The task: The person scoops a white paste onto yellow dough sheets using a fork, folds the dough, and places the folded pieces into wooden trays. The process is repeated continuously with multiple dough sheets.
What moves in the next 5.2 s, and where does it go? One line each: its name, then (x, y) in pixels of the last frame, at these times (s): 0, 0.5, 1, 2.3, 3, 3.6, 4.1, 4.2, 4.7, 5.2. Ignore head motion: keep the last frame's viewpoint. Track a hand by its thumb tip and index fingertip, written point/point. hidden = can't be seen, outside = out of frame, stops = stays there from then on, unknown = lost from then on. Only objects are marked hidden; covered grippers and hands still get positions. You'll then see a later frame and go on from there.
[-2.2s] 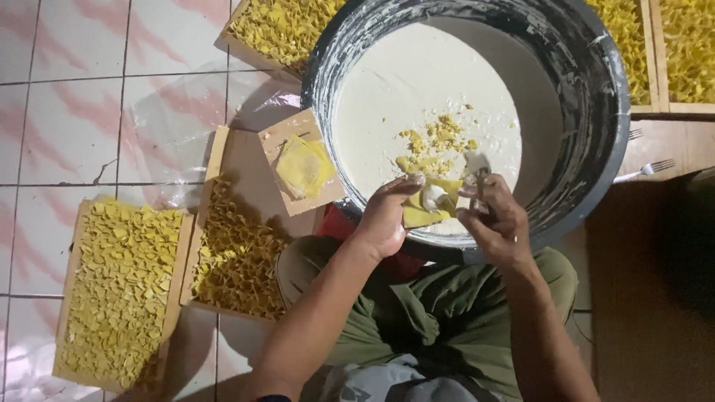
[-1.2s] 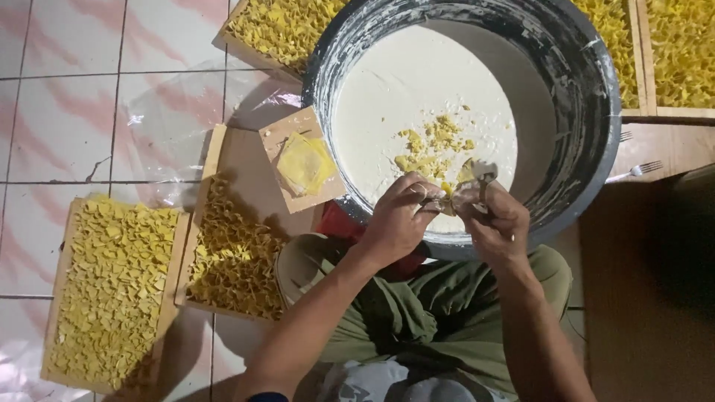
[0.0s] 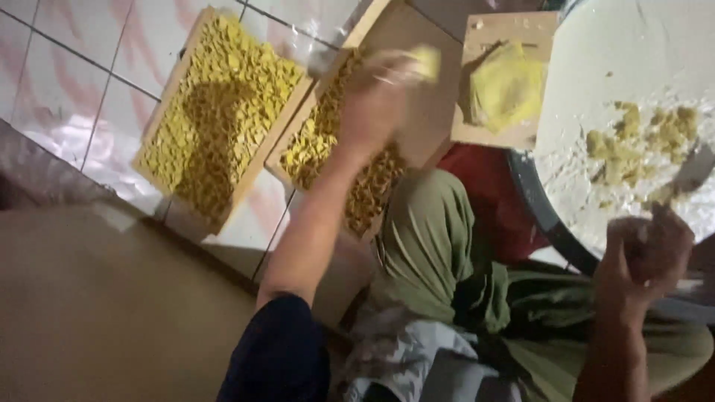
metal fork: (684, 181) (660, 208) (663, 200) (567, 70) outside (587, 222) (590, 212) (622, 209) (656, 197) outside
yellow dough sheet: (422, 63) (363, 71) hidden hidden hidden hidden hidden hidden hidden hidden
yellow dough sheet: (505, 87) (505, 87) (505, 87) (453, 65) (609, 90) (595, 126) (580, 122) (571, 130) (621, 144) (635, 180)
left hand: (402, 94)/(420, 79) (362, 83)/(365, 83) (401, 76)/(411, 54) (423, 34)/(440, 32) (581, 74)/(583, 71) (595, 98)/(578, 94) (575, 100)/(566, 103) (561, 112)/(555, 116) (595, 126)/(600, 132) (630, 153)/(630, 158)
right hand: (623, 224)/(654, 218) (624, 224)/(650, 215) (618, 224)/(646, 212) (545, 107)/(537, 95) (626, 164)/(646, 168) (609, 237)/(586, 218) (627, 236)/(606, 222) (648, 242)/(631, 222) (652, 253)/(660, 230) (659, 234)/(691, 220)

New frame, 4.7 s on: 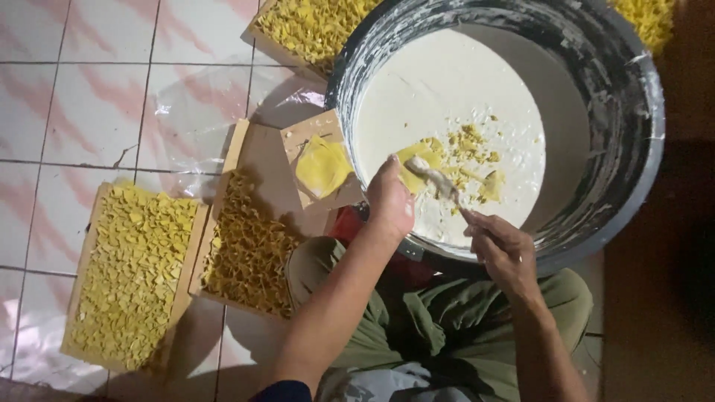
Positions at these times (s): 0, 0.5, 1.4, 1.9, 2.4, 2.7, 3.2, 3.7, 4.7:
metal fork: (451, 194) (491, 185) (507, 184) (493, 165) (462, 176) (446, 181) (464, 186) (514, 197) (472, 192)
yellow dough sheet: (418, 166) (437, 186) (461, 204) (455, 204) (355, 198) (204, 175) (251, 187) hidden hidden
yellow dough sheet: (323, 166) (323, 166) (323, 166) (323, 166) (323, 166) (323, 166) (323, 166) (323, 166) (276, 164)
left hand: (392, 163)/(404, 163) (421, 172)/(427, 174) (458, 213)/(456, 209) (443, 220)/(470, 218) (347, 210)/(342, 203) (196, 184)/(192, 176) (257, 194)/(262, 196) (273, 177)/(277, 170) (253, 159)/(262, 156)
right hand: (472, 235)/(467, 216) (467, 219)/(474, 202) (471, 214)/(480, 201) (459, 218)/(485, 184) (598, 232)/(587, 235) (460, 218)/(447, 200) (462, 212)/(455, 203) (501, 221)/(488, 211) (478, 229)/(471, 208)

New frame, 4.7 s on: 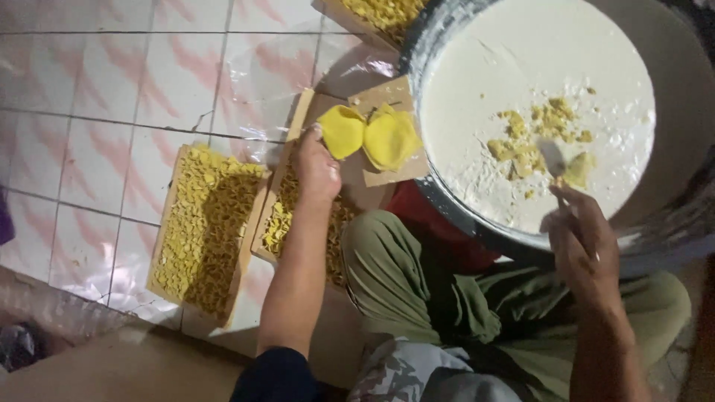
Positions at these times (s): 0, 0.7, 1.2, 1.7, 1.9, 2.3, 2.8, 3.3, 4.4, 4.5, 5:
metal fork: (556, 173) (443, 111) (431, 103) (423, 99) (428, 110) (505, 142) (503, 216) (499, 200) (546, 171) (563, 160) (603, 168)
yellow dough sheet: (341, 131) (368, 133) (391, 139) (363, 143) (333, 141) (367, 142) (395, 134) (419, 144) (486, 140) (483, 155) (525, 187)
left hand: (319, 125)/(328, 122) (338, 121)/(339, 122) (400, 157)/(390, 143) (350, 138)/(355, 139) (310, 140)/(315, 137) (363, 150)/(363, 138) (390, 132)/(383, 129) (411, 129)/(403, 128) (472, 122)/(480, 121) (466, 127)/(474, 128) (509, 191)/(509, 177)
right hand: (559, 215)/(553, 191) (417, 147)/(415, 138) (403, 151)/(409, 152) (405, 144)/(408, 153) (422, 148)/(427, 150) (521, 177)/(512, 161) (531, 234)/(513, 222) (538, 213)/(520, 213) (566, 213)/(564, 196) (544, 202)/(555, 184) (538, 191)/(557, 179)

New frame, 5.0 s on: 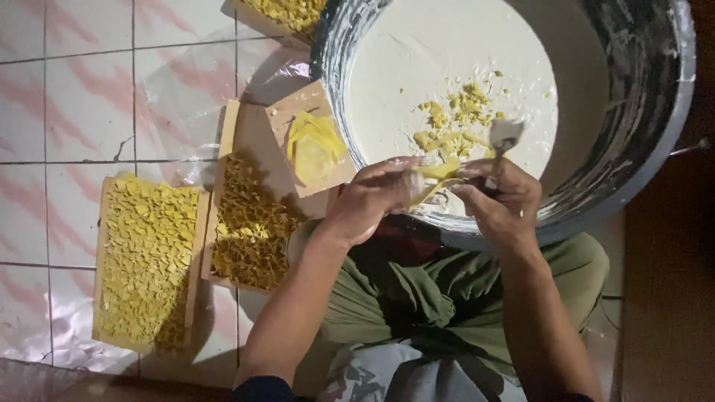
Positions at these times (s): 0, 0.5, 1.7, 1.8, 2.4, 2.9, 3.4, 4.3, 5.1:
metal fork: (500, 151) (522, 173) (417, 132) (400, 143) (443, 148) (442, 148) (428, 155) (338, 123) (430, 192)
yellow dough sheet: (436, 179) (441, 191) (408, 205) (386, 208) (241, 177) hidden hidden hidden hidden
yellow dough sheet: (316, 151) (316, 151) (316, 151) (316, 151) (316, 151) (316, 151) (308, 139) (260, 164) (343, 142)
left hand: (420, 186)/(421, 171) (416, 224)/(417, 192) (380, 208)/(406, 203) (365, 207)/(381, 198) (250, 178)/(258, 178) (250, 196)/(245, 178) (330, 166)/(320, 153) (248, 149)/(253, 150) (315, 130)/(320, 130)
right hand: (450, 180)/(464, 166) (473, 194)/(479, 185) (401, 209)/(417, 164) (394, 204)/(403, 162) (429, 188)/(432, 169) (429, 186)/(431, 171) (420, 189)/(424, 172) (351, 161)/(345, 147) (449, 211)/(440, 208)

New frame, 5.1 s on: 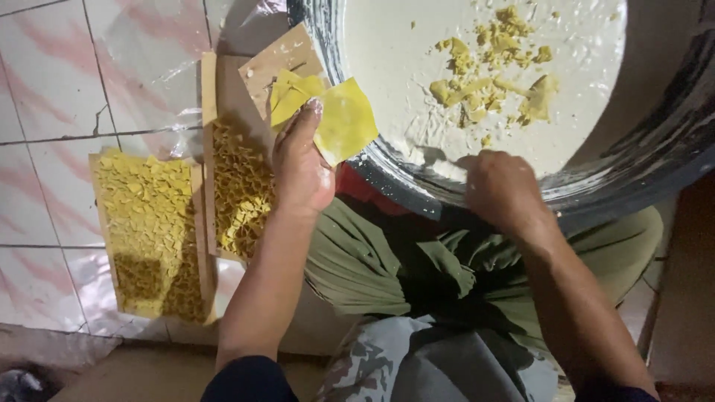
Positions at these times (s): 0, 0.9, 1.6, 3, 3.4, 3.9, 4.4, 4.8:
metal fork: (452, 165) (464, 155) (587, 125) (436, 126) (428, 106) (433, 113) (424, 115) (424, 123)
yellow dough sheet: (344, 121) (438, 118) (483, 177) (201, 153) hidden hidden hidden hidden
yellow dough sheet: (293, 95) (293, 95) (293, 95) (293, 95) (293, 95) (293, 95) (304, 110) (297, 126)
left hand: (307, 108)/(314, 104) (395, 107)/(406, 102) (444, 194)/(448, 173) (202, 168)/(208, 157) (274, 170)/(268, 165) (254, 162)/(237, 138) (315, 132)/(316, 133) (294, 144)/(302, 150)
right hand: (476, 188)/(464, 183) (505, 202)/(492, 177) (513, 176)/(532, 150) (437, 173)/(448, 153) (442, 157)/(438, 166) (447, 160)/(435, 151) (437, 160)/(429, 150) (431, 159)/(423, 147)

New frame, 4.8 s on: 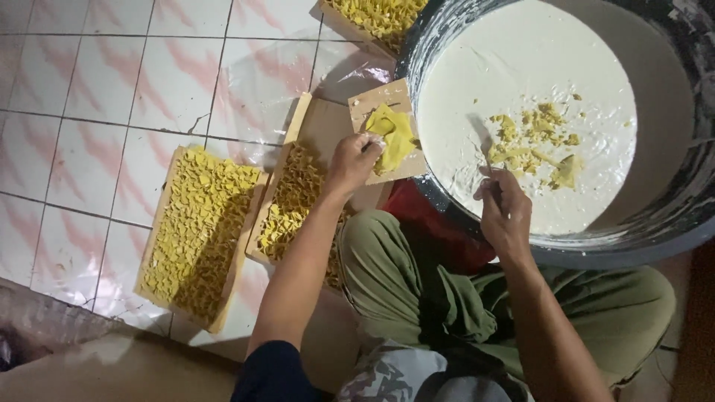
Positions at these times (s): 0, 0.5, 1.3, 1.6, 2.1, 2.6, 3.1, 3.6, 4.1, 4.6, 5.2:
metal fork: (486, 153) (410, 99) (484, 199) (480, 202) (508, 168) (559, 180) (624, 165) (588, 190) (568, 143) (483, 148) (482, 148)
yellow dough sheet: (389, 136) (333, 134) (409, 136) (405, 136) (479, 152) (488, 141) (533, 193) (534, 203) (523, 202) (299, 136) hidden
left hand: (383, 148)/(384, 156) (314, 135)/(314, 137) (389, 118)/(394, 114) (380, 122)/(386, 116) (449, 133)/(455, 139) (467, 119)/(473, 121) (515, 194)/(522, 179) (528, 203)/(527, 194) (501, 213)/(531, 210) (297, 145)/(297, 137) (335, 182)/(338, 178)
right hand: (486, 182)/(481, 172) (403, 136)/(399, 134) (500, 209)/(482, 203) (496, 217)/(485, 213) (515, 204)/(519, 187) (571, 219)/(569, 208) (560, 197)/(578, 187) (544, 210)/(558, 196) (518, 207)/(558, 154) (485, 184)/(485, 182) (484, 184)/(479, 178)

